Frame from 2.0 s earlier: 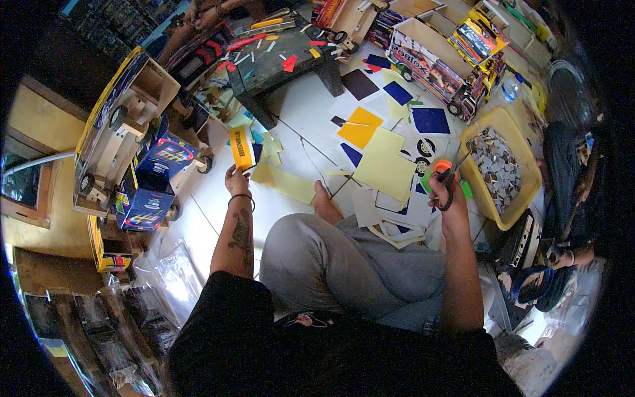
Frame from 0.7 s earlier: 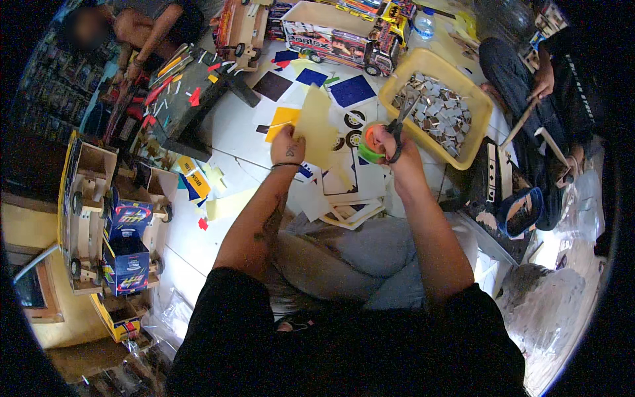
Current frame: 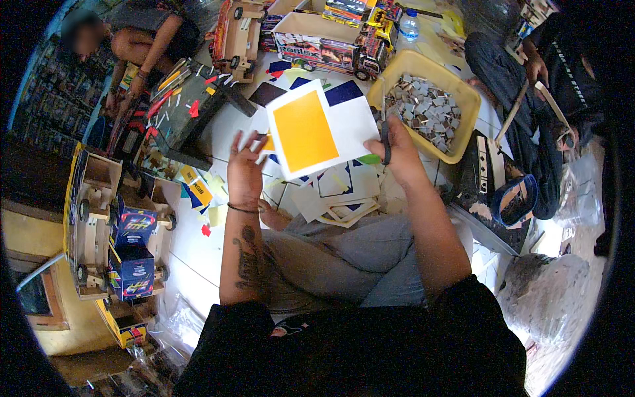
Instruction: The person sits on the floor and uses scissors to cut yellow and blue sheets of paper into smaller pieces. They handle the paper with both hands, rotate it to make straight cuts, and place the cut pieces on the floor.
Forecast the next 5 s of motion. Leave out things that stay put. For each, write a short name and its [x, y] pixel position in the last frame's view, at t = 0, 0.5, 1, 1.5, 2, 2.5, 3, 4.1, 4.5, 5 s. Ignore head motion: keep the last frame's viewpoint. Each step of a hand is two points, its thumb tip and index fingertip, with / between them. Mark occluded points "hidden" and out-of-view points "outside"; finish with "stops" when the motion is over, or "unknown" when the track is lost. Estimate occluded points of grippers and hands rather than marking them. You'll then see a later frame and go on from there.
black-handled scissors: [384, 131] [395, 135] [380, 139] [354, 159] [341, 166] [342, 168] [354, 162] stops
white sheet with large yellow rectangle: [310, 128] [330, 186] [310, 149] [249, 126] [265, 134] [267, 134] [243, 144] [242, 153] [236, 155] [235, 156]
left hand: [257, 152]/[240, 130] [319, 186]/[321, 168] [314, 153]/[310, 148] [255, 141]/[252, 137] [260, 143]/[255, 139] [260, 144]/[255, 138] [274, 143]/[272, 138] [276, 140]/[273, 133] stops
right hand: [366, 146]/[374, 121] [374, 152]/[374, 124] [359, 152]/[367, 127] [338, 170]/[351, 172] [324, 188]/[346, 186] [326, 187]/[349, 187] [338, 181]/[349, 173] [339, 174]/[349, 166] stops

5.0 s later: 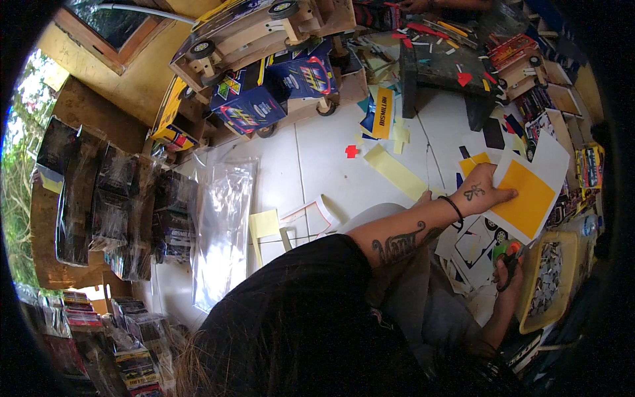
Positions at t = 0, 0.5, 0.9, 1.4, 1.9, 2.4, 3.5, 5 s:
black-handled scissors: [510, 261] [495, 271] [491, 272] [482, 280] [484, 280] [518, 294] [540, 280] [499, 266]
white sheet with large yellow rectangle: [524, 195] [505, 171] [494, 217] [461, 217] [459, 230] [480, 224] [529, 210] [519, 188]
left hand: [513, 193]/[511, 185] [495, 173]/[490, 166] [472, 210]/[473, 200] [441, 210]/[450, 204] [438, 224]/[441, 218] [463, 231]/[465, 216] [515, 213]/[513, 201] [506, 189]/[503, 180]
right hand: [500, 260]/[502, 258] [482, 273]/[490, 274] [478, 274]/[489, 281] [469, 278]/[483, 280] [472, 284]/[482, 279] [520, 288]/[517, 276] [532, 269]/[537, 263] [485, 270]/[486, 272]

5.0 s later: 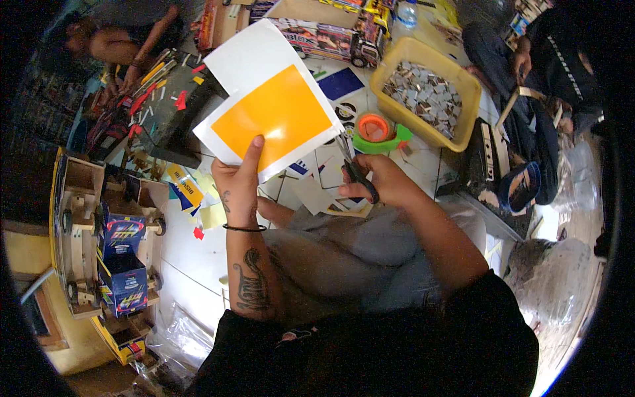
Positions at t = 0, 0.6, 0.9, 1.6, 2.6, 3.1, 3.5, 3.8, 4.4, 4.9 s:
black-handled scissors: [352, 169] [354, 162] [353, 160] [354, 158] [355, 157] [358, 155] [358, 156] [361, 157] stops
white sheet with large yellow rectangle: [272, 116] [283, 118] [281, 117] [285, 118] [290, 121] [293, 124] [294, 124] [297, 127] [299, 126] [305, 131]
left hand: [259, 138]/[255, 133] [268, 140]/[259, 132] [265, 139]/[256, 132] [271, 141]/[262, 136] [275, 143]/[267, 136] [279, 144]/[272, 139] [280, 144]/[272, 137] [282, 146]/[277, 138] [284, 144]/[277, 136] [290, 147]/[284, 139]
right hand: [339, 194]/[353, 183] [338, 188]/[354, 180] [337, 187]/[357, 179] [337, 186]/[359, 177] [337, 184]/[360, 180] [339, 180]/[361, 176] [338, 180]/[359, 175] [340, 182]/[355, 176] [341, 177]/[356, 173] [342, 173]/[353, 168]

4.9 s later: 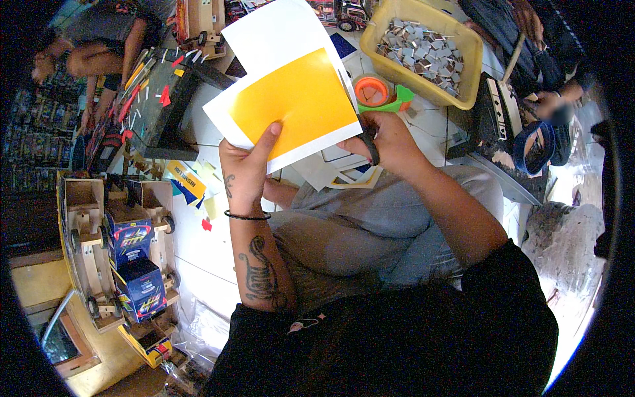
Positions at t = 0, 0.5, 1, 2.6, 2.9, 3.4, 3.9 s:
black-handled scissors: [362, 125] [365, 125] [367, 124] [376, 116] [380, 115] [378, 111] [418, 68]
white sheet with large yellow rectangle: [292, 104] [299, 107] [301, 106] [315, 120] [320, 121] [320, 121] [335, 153]
left hand: [277, 124]/[270, 116] [282, 126]/[275, 118] [285, 127]/[278, 120] [302, 141]/[296, 129] [306, 140]/[300, 128] [305, 140]/[299, 128] [311, 160]/[308, 152]
right hand: [340, 144]/[352, 137] [345, 145]/[354, 134] [349, 145]/[355, 130] [355, 134]/[363, 128] [356, 125]/[362, 119] [353, 130]/[357, 123] [408, 70]/[393, 71]

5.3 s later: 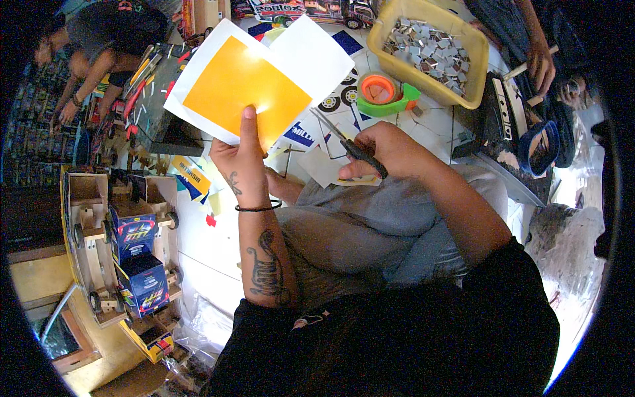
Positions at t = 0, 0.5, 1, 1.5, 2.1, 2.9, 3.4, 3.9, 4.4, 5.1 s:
black-handled scissors: [349, 146] [352, 133] [354, 131] [355, 130] [356, 129] [362, 130] [365, 130] [362, 129] [366, 118] [372, 120]
white sheet with large yellow rectangle: [246, 93] [263, 90] [267, 90] [264, 90] [275, 91] [293, 100] [297, 97] [301, 102] [316, 107] [318, 104]
left hand: [249, 109]/[248, 110] [265, 109]/[264, 112] [272, 110]/[267, 112] [268, 110]/[265, 109] [279, 111]/[275, 110] [296, 113]/[291, 112] [301, 117]/[296, 112] [299, 115]/[298, 118] [308, 116]/[310, 115] [319, 120]/[316, 116]
right hand: [344, 177]/[362, 163] [342, 167]/[365, 155] [340, 164]/[367, 154] [338, 162]/[368, 153] [340, 160]/[368, 151] [339, 150]/[356, 135] [343, 148]/[353, 132] [354, 158]/[371, 156] [356, 147]/[365, 136] [355, 138]/[361, 129]

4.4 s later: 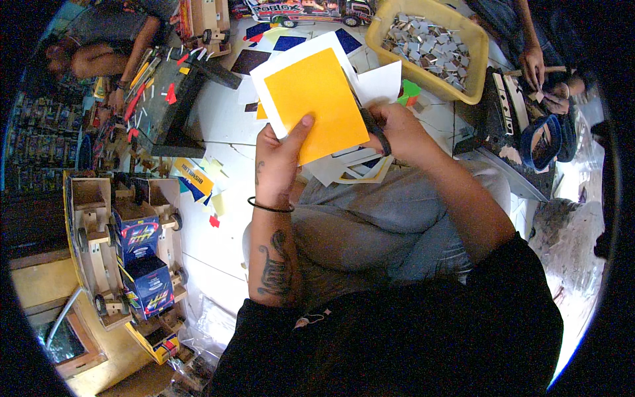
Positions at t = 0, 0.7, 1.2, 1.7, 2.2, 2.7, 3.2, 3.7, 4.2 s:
black-handled scissors: [366, 116] [373, 118] [377, 116] [384, 119] [385, 118] [439, 63] [402, 83] [362, 121] [356, 132]
white sheet with large yellow rectangle: [316, 106] [317, 103] [322, 105] [330, 108] [332, 109] [323, 130] [326, 101] [266, 99] [271, 99]
left hand: [308, 115]/[310, 114] [318, 119]/[315, 115] [322, 123]/[321, 117] [329, 127]/[327, 120] [332, 128]/[330, 121] [318, 146]/[317, 140] [263, 112]/[299, 98] [257, 112]/[256, 115] [262, 111]/[260, 116]
right hand: [357, 145]/[366, 134] [356, 136]/[362, 127] [361, 132]/[366, 125] [361, 128]/[366, 121] [363, 125]/[369, 123] [410, 97]/[399, 88] [374, 102]/[387, 84] [346, 151]/[361, 140] [344, 163]/[366, 158]

